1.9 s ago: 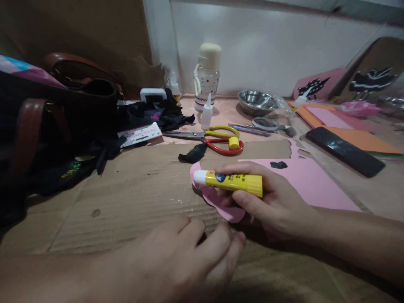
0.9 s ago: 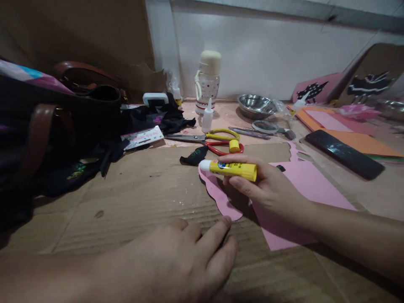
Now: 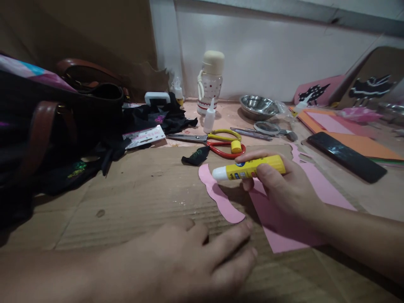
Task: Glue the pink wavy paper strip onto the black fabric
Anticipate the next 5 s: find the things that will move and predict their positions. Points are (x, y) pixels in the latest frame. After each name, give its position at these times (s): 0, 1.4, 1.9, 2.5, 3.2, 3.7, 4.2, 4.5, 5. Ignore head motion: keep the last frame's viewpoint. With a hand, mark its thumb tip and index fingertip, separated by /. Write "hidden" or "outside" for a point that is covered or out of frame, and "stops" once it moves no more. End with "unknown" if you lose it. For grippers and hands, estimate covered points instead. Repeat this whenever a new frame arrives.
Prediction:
yellow glue stick: (249, 168) (249, 170) (244, 198) (246, 187) (249, 192) (248, 175) (242, 183) (251, 189) (240, 171)
right hand: (249, 162)/(238, 161) (251, 160)/(238, 164) (233, 200)/(228, 197) (238, 185)/(233, 183) (242, 198)/(233, 190) (242, 179)/(236, 174) (230, 188)/(227, 181) (242, 185)/(239, 187) (234, 174)/(231, 167)

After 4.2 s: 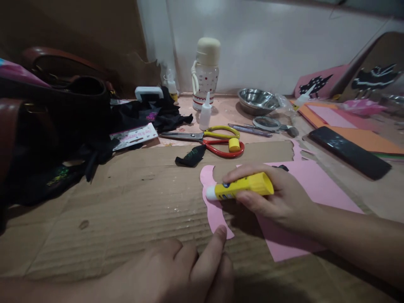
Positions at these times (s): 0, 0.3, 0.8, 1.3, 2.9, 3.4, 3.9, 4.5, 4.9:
yellow glue stick: (241, 188) (251, 196) (238, 174) (238, 177) hidden hidden hidden (234, 184) (237, 193)
pink wavy paper strip: (213, 204) (212, 201) (214, 203) (214, 203) (236, 240) (236, 240) (236, 240) (212, 200) (211, 200)
right hand: (227, 194)/(225, 186) (241, 191)/(237, 193) (232, 178)/(229, 169) (231, 176)/(228, 178) unknown

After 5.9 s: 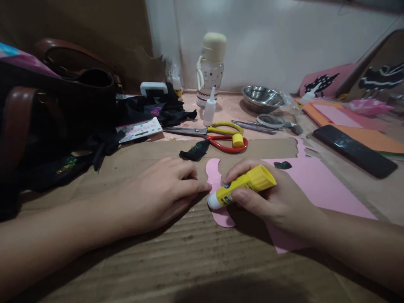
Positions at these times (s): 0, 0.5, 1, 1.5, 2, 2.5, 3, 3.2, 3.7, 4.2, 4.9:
yellow glue stick: (242, 187) (242, 196) (252, 182) (244, 182) (245, 185) (262, 184) (248, 180) (248, 188) (254, 177) (248, 185) (254, 193)
right hand: (223, 194)/(229, 193) (222, 203)/(224, 199) (234, 173)/(239, 182) (225, 182)/(231, 185) (226, 186)/(236, 191) (239, 171)/(247, 183) (227, 179)/(234, 185) (226, 188)/(235, 195) (235, 169)/(243, 180) (227, 181)/(234, 187) (234, 189)/(240, 195)

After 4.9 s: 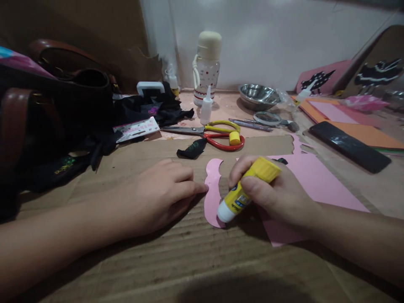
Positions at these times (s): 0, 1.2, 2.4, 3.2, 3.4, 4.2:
yellow glue stick: (248, 189) (240, 200) (234, 198) (235, 197) (236, 200) (250, 202)
left hand: (197, 194)/(209, 193) (199, 200)/(203, 206) stops
right hand: (229, 184)/(235, 191) (220, 201)/(229, 205) (217, 211)/(218, 204) (218, 202)/(222, 201) (216, 209)/(220, 207) (226, 199)/(237, 206)

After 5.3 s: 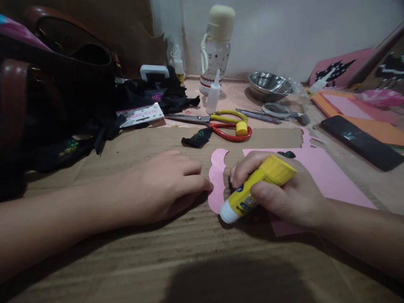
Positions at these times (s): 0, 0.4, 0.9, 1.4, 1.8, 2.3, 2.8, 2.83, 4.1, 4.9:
yellow glue stick: (257, 188) (257, 197) (268, 147) (239, 163) (215, 170) (213, 169) (208, 164) (208, 164) (206, 162) (208, 169)
pink wavy paper strip: (217, 182) (217, 183) (211, 180) (210, 188) stops
left hand: (203, 189)/(204, 194) (204, 190)/(205, 195) (207, 184)/(206, 193) (223, 178)/(224, 163) (230, 181)/(217, 164) (229, 176)/(216, 158) (224, 175)/(210, 157) (224, 174)/(209, 157) (226, 174)/(199, 158) (217, 179)/(211, 156)
right hand: (237, 193)/(237, 192) (234, 195)/(242, 203) (281, 120)/(257, 141) (241, 202)/(222, 155) (238, 183)/(208, 146) (221, 196)/(209, 193) (221, 193)/(210, 174) (221, 196)/(212, 172) (230, 169)/(225, 162) (231, 182)/(230, 170)

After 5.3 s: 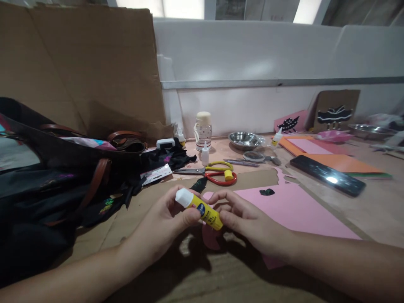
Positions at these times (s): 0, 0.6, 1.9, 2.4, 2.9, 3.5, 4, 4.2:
yellow glue stick: (200, 209) (201, 213) (182, 200) (201, 210) (189, 219) (183, 208) (185, 198) (187, 201)
yellow glue stick cap: (228, 175) (228, 175) (228, 175) (228, 175) (228, 175) (229, 176) (230, 175) (217, 183)
left hand: (202, 208)/(198, 203) (208, 218)/(196, 210) (191, 181)/(195, 195) (204, 198)/(207, 217) (195, 192)/(204, 223) (193, 187)/(197, 205) (207, 204)/(193, 203) (208, 207)/(195, 209)
right hand: (216, 210)/(209, 206) (211, 230)/(208, 210) (219, 187)/(215, 194) (199, 211)/(199, 196) (208, 194)/(215, 203) (227, 180)/(220, 180) (229, 182)/(223, 180) (216, 185)/(211, 180)

